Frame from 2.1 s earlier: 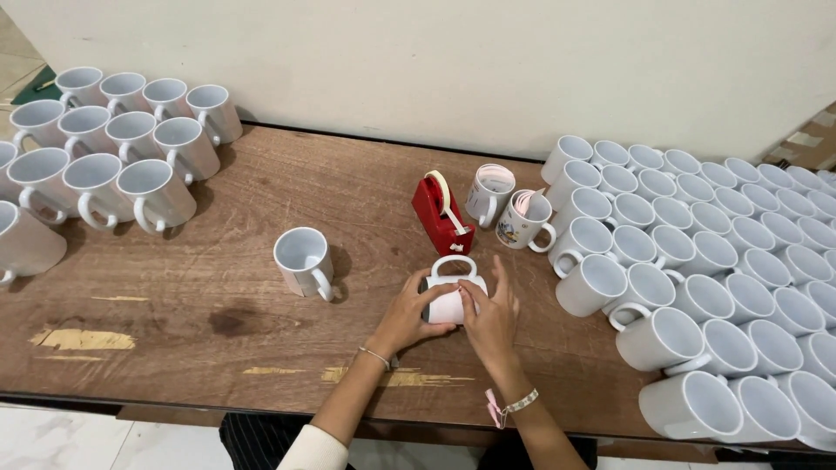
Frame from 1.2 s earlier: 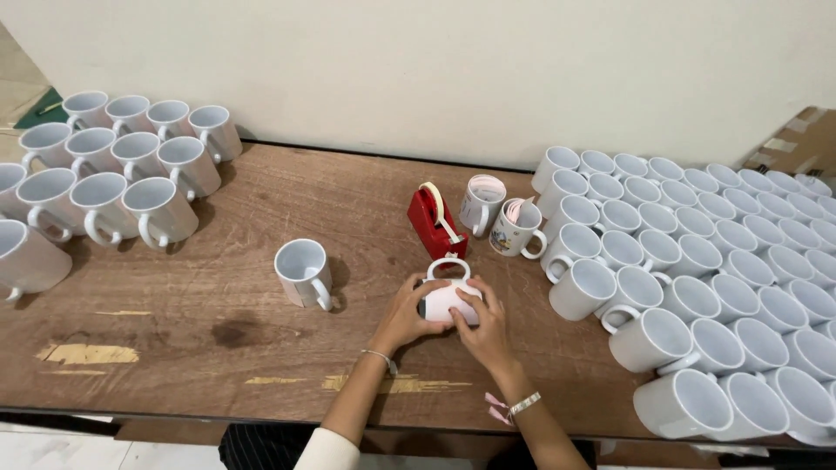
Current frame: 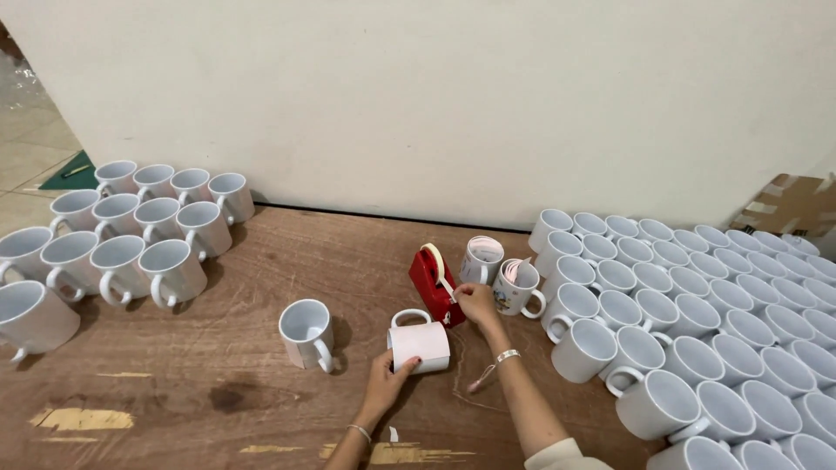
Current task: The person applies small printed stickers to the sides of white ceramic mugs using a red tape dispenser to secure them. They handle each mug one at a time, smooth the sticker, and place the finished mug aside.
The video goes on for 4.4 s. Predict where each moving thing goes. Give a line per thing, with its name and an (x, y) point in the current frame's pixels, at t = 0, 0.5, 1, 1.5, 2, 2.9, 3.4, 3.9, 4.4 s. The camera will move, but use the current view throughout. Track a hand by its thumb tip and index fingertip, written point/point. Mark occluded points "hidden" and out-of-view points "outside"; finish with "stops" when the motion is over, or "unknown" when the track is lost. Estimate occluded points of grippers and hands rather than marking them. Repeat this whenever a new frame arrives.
white ceramic mug: (418, 346) (419, 346) (419, 345) (419, 343) (418, 343) (418, 341) (417, 341) (418, 340) (417, 363)
left hand: (417, 358)/(416, 354) (418, 358)/(417, 357) (421, 354)/(411, 362) (413, 341)/(413, 343) (414, 342)/(414, 346) (416, 342)/(415, 347) (415, 342)/(414, 347) (416, 337)/(414, 346) (418, 391)/(413, 384)
right hand: (460, 295)/(450, 298) (465, 314)/(458, 314) (472, 342)/(473, 337) (445, 361)/(446, 358) (432, 356)/(435, 352) (421, 351)/(444, 324) (421, 354)/(445, 326) (428, 349)/(442, 327) (453, 372)/(466, 312)

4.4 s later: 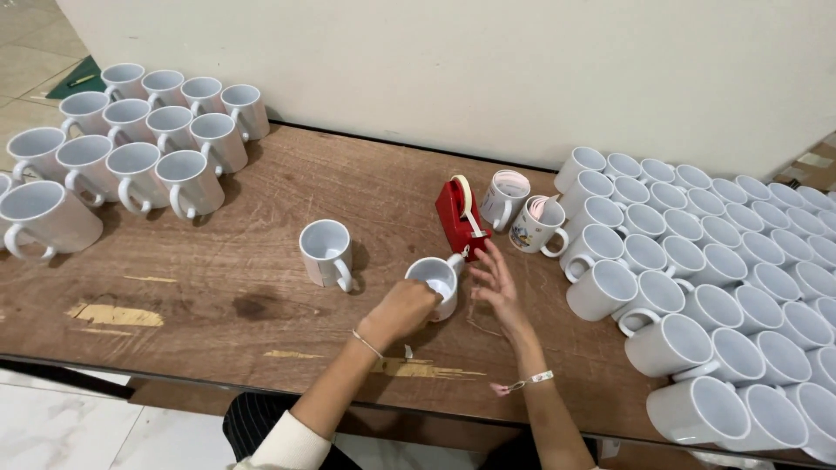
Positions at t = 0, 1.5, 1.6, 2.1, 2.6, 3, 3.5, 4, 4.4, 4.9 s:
white ceramic mug: (432, 287) (476, 278) (463, 294) (467, 295) (464, 286) (469, 290) (475, 293) stops
pale pink paper sticker: hidden hidden hidden hidden hidden (533, 175) (486, 269) (479, 278) (478, 285) (478, 286)
left hand: (432, 313)/(428, 307) (457, 266)/(462, 281) (456, 279)/(453, 292) (458, 288)/(462, 285) (457, 270)/(456, 268) (460, 277)/(466, 277) (460, 272)/(467, 280) (463, 279)/(457, 272) (478, 299)/(474, 268) (483, 301)/(474, 270)
right hand: (470, 297)/(487, 240) (466, 299)/(465, 287) (452, 323)/(447, 313) (514, 197)/(513, 189) (515, 177)/(523, 179) (530, 174)/(526, 171) (468, 293)/(466, 272) (497, 286)/(499, 270) (496, 290)/(507, 268) (510, 311)/(507, 278)

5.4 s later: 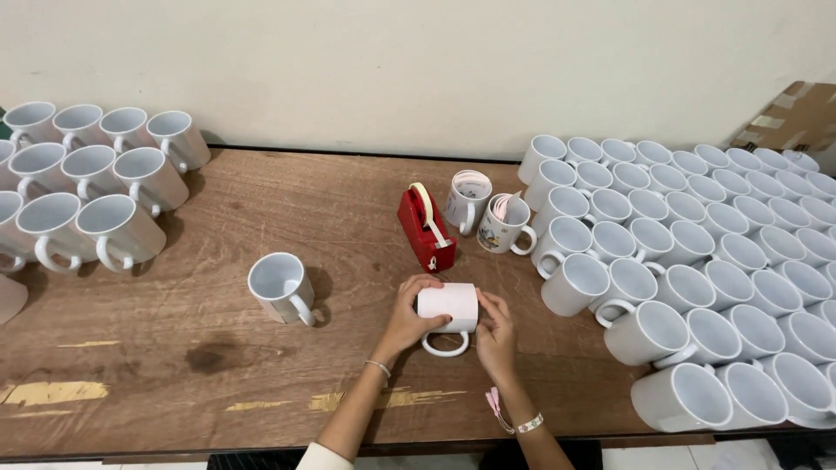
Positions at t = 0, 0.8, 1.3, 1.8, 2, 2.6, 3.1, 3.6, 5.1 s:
white ceramic mug: (448, 309) (447, 313) (447, 315) (447, 322) (446, 321) (444, 319) (445, 320) (444, 321) (429, 320)
pale pink paper sticker: (448, 303) (448, 308) (448, 311) (449, 322) (447, 321) (443, 319) (442, 320) (441, 320) (430, 313)
left hand: (451, 321)/(441, 288) (449, 327)/(440, 291) (450, 331)/(442, 295) (452, 341)/(444, 305) (451, 340)/(444, 304) (452, 339)/(444, 304) (451, 340)/(444, 305) (451, 340)/(444, 304) (434, 324)/(425, 318)
right hand: (482, 332)/(477, 291) (443, 231)/(444, 236) (452, 251)/(452, 250) (461, 298)/(457, 293) (457, 297)/(457, 291) (457, 299)/(452, 293) (460, 311)/(451, 297) (457, 309)/(455, 300) (444, 237)/(443, 235)

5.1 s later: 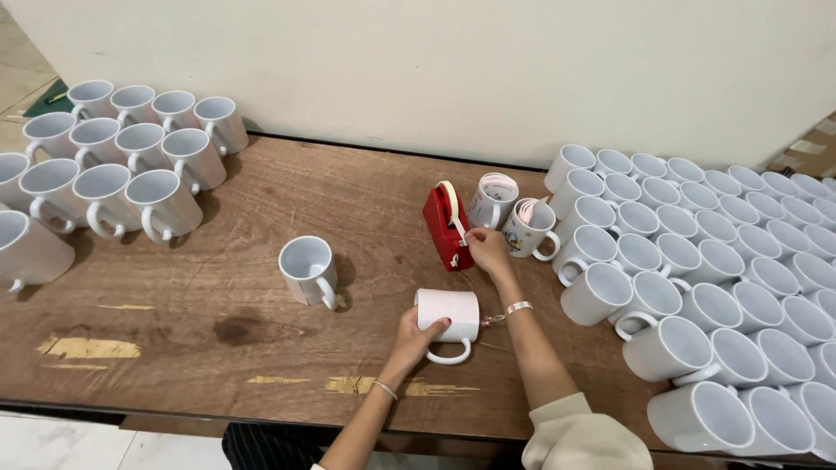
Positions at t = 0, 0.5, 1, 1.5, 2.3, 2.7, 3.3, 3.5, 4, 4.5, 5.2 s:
white ceramic mug: (447, 316) (446, 314) (446, 314) (446, 310) (447, 313) (447, 312) (425, 300) (423, 303) (384, 291) (233, 271) (153, 248)
white ceramic mug: (308, 269) (308, 269) (308, 269) (308, 269) (308, 269) (308, 269) (308, 269) (308, 269) (300, 265) (81, 272) (47, 244)
left hand: (451, 320)/(443, 313) (452, 316)/(442, 312) (454, 316)/(443, 312) (455, 311)/(445, 306) (453, 310)/(445, 304) (453, 312)/(445, 305) (449, 312)/(436, 323) (445, 328)/(432, 317) (321, 291)/(330, 292) (83, 301)/(106, 296) (42, 277)/(56, 276)
right hand: (467, 237)/(466, 235) (467, 246)/(469, 245) (483, 268)/(480, 264) (458, 306)/(466, 301) (453, 319)/(481, 286) (454, 322)/(474, 289) (427, 355)/(430, 337) (412, 363)/(408, 381) (371, 324)/(365, 345) (192, 305)/(191, 327) (74, 272)/(75, 290)

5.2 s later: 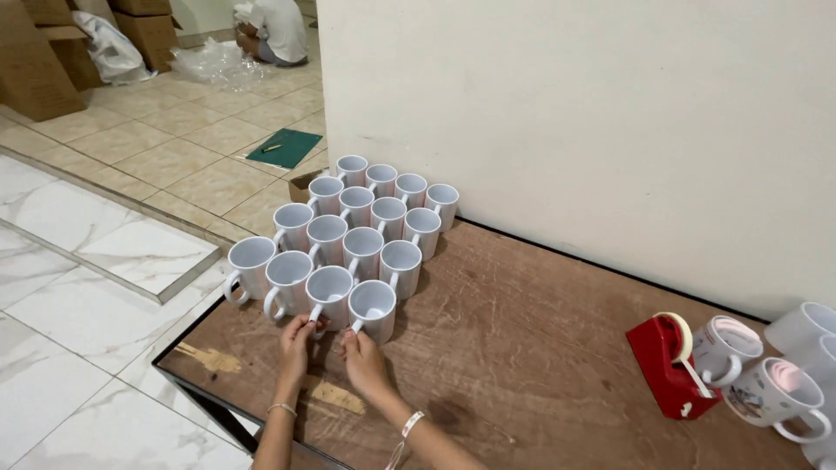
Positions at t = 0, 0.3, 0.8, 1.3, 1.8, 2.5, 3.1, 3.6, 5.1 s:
white ceramic mug: (372, 311) (368, 336) stops
white ceramic mug: (329, 296) (335, 313) hidden hidden hidden hidden hidden hidden hidden
left hand: (312, 323)/(321, 325) (376, 362)/(369, 352) outside outside outside outside outside outside outside
right hand: (350, 330)/(341, 345) (423, 376)/(417, 358) outside outside outside outside outside outside outside

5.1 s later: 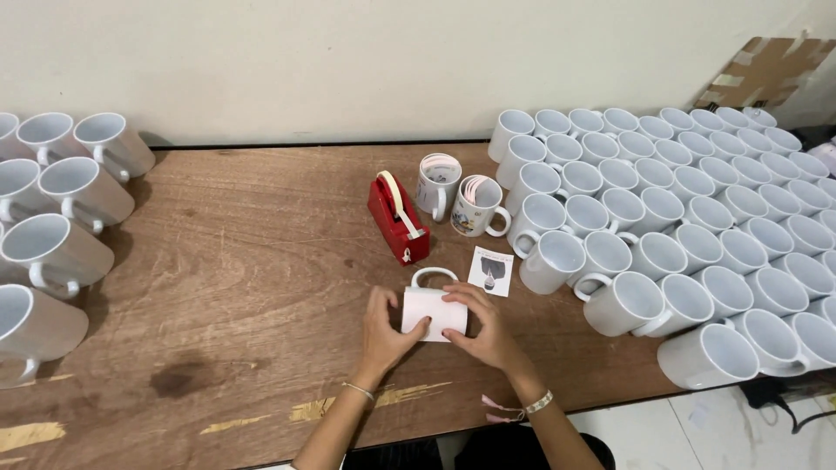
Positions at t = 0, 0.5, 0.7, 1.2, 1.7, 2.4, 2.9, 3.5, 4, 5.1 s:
portrait-printed paper sticker: (491, 272) (491, 272) (483, 266) (486, 292) (484, 295) (474, 263) stops
left hand: (428, 319)/(396, 307) (448, 344)/(439, 306) stops
right hand: (439, 333)/(441, 302) (492, 294)/(516, 266) (491, 286)/(497, 270) (473, 261)/(461, 219) (470, 263)/(457, 228) (469, 303)/(465, 289) (446, 341)/(459, 294) (455, 336)/(467, 298) (418, 218)/(412, 222) (462, 275)/(460, 268)

